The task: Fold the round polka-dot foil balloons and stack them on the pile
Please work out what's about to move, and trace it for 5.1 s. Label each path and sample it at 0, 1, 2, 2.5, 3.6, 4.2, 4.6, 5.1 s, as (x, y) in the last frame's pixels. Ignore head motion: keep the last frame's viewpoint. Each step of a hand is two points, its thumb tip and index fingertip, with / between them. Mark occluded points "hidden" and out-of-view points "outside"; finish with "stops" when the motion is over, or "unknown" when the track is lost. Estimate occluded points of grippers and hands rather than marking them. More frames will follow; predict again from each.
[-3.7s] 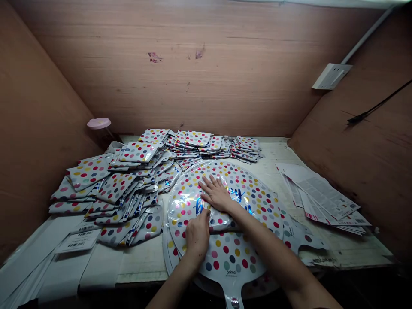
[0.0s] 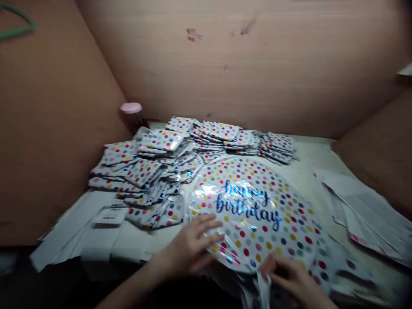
polka-dot foil birthday balloon: (248, 210) (249, 184) (244, 183) (246, 166) (273, 220) (243, 208) (248, 205) (247, 233)
left hand: (210, 252)/(220, 230) (241, 210)/(241, 189) (201, 184)/(212, 179) (211, 155)/(212, 149) (259, 207)/(266, 205) (223, 211)/(221, 199) (232, 222)/(231, 221) (233, 237)/(234, 237)

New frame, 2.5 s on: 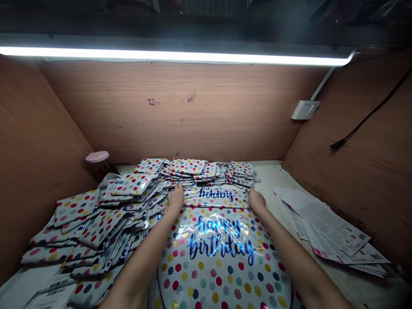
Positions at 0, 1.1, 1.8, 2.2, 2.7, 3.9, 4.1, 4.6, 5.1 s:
polka-dot foil birthday balloon: (216, 197) (229, 254) (213, 245) (217, 241) (218, 278) (208, 239) (211, 237) (212, 239) (216, 262)
left hand: (180, 192)/(183, 185) (217, 243)/(224, 239) (194, 255)/(193, 240) (204, 268)/(203, 267) (204, 288)/(207, 287) (194, 247)/(188, 235) (211, 239)/(216, 233) (218, 263)/(220, 226) (198, 265)/(202, 259)

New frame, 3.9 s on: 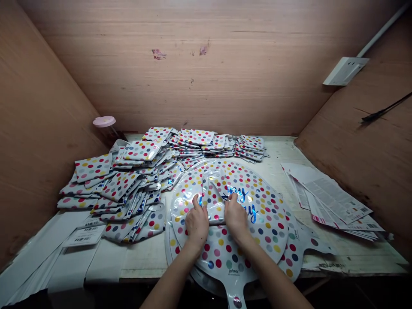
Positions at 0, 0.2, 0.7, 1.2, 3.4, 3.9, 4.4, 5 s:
polka-dot foil birthday balloon: (215, 202) (218, 200) (219, 201) (222, 219) hidden (91, 166) stops
polka-dot foil birthday balloon: (229, 216) (229, 216) (229, 216) (229, 216) (229, 216) (227, 206) (228, 209) (226, 202)
left hand: (202, 207)/(196, 197) (218, 201)/(222, 197) (224, 219)/(227, 191) (206, 220)/(210, 216) (80, 166)/(78, 148) unknown
right hand: (229, 202)/(229, 200) (229, 200)/(228, 199) (234, 225)/(224, 217) (237, 220)/(233, 221) unknown

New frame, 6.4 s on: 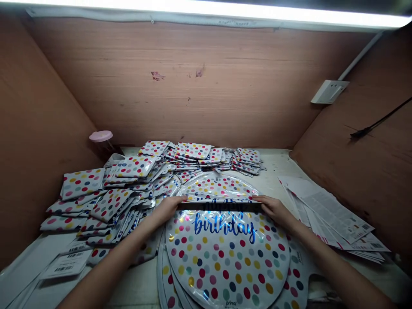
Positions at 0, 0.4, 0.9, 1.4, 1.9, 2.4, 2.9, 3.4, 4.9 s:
polka-dot foil birthday balloon: (219, 196) (221, 183) (217, 179) (219, 178) (245, 240) (226, 262) (220, 264) (209, 218) (215, 231)
left hand: (179, 205)/(189, 199) (178, 182)/(182, 180) (228, 193)/(226, 179) (230, 176)/(226, 172) (229, 225)/(243, 224) (216, 272)/(227, 254) (216, 262)/(226, 254) (200, 230)/(196, 219) (200, 224)/(198, 229)
right hand: (263, 208)/(253, 203) (258, 182)/(254, 182) (248, 174)/(251, 172) (230, 216)/(230, 204) (244, 227)/(239, 222) (238, 250)/(233, 236) (247, 275)/(226, 260) (222, 224)/(224, 234) (226, 214)/(232, 206)

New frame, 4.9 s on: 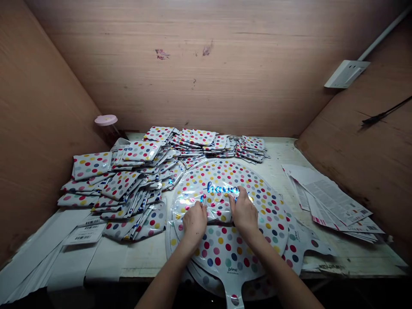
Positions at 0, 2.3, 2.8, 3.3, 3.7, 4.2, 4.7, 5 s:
polka-dot foil birthday balloon: (219, 209) (202, 208) (97, 164) (101, 162) (98, 163) (94, 172) stops
polka-dot foil birthday balloon: (230, 219) (230, 219) (230, 219) (230, 219) (228, 209) (222, 195) (226, 180) (226, 182)
left hand: (204, 204)/(202, 209) (182, 209)/(184, 208) (87, 169)/(78, 163) (109, 165)/(105, 159) (101, 154)/(95, 149) outside/(235, 275) (220, 212)/(218, 189) (219, 210)/(214, 188)

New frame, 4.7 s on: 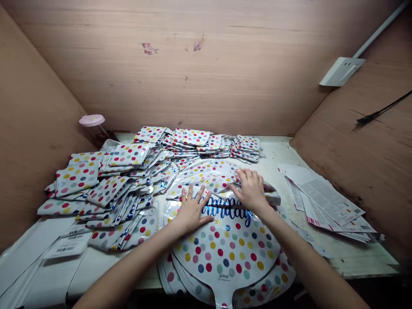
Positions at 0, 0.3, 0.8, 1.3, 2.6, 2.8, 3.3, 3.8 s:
polka-dot foil birthday balloon: (220, 183) (221, 184) (219, 185) (223, 174) (238, 209) (230, 220) (216, 237) (216, 232)
left hand: (214, 216)/(212, 191) (213, 214)/(209, 190) (177, 194)/(187, 185) (179, 169)/(180, 170) (221, 225)/(235, 226) (208, 224)/(220, 225) (204, 217)/(215, 218) (202, 241)/(218, 228)
right hand: (231, 181)/(235, 170) (264, 190)/(275, 180) (264, 199)/(252, 193) (263, 173)/(260, 173) (245, 194)/(239, 191) (253, 200)/(247, 207) (240, 257)/(234, 273) (223, 206)/(225, 209)

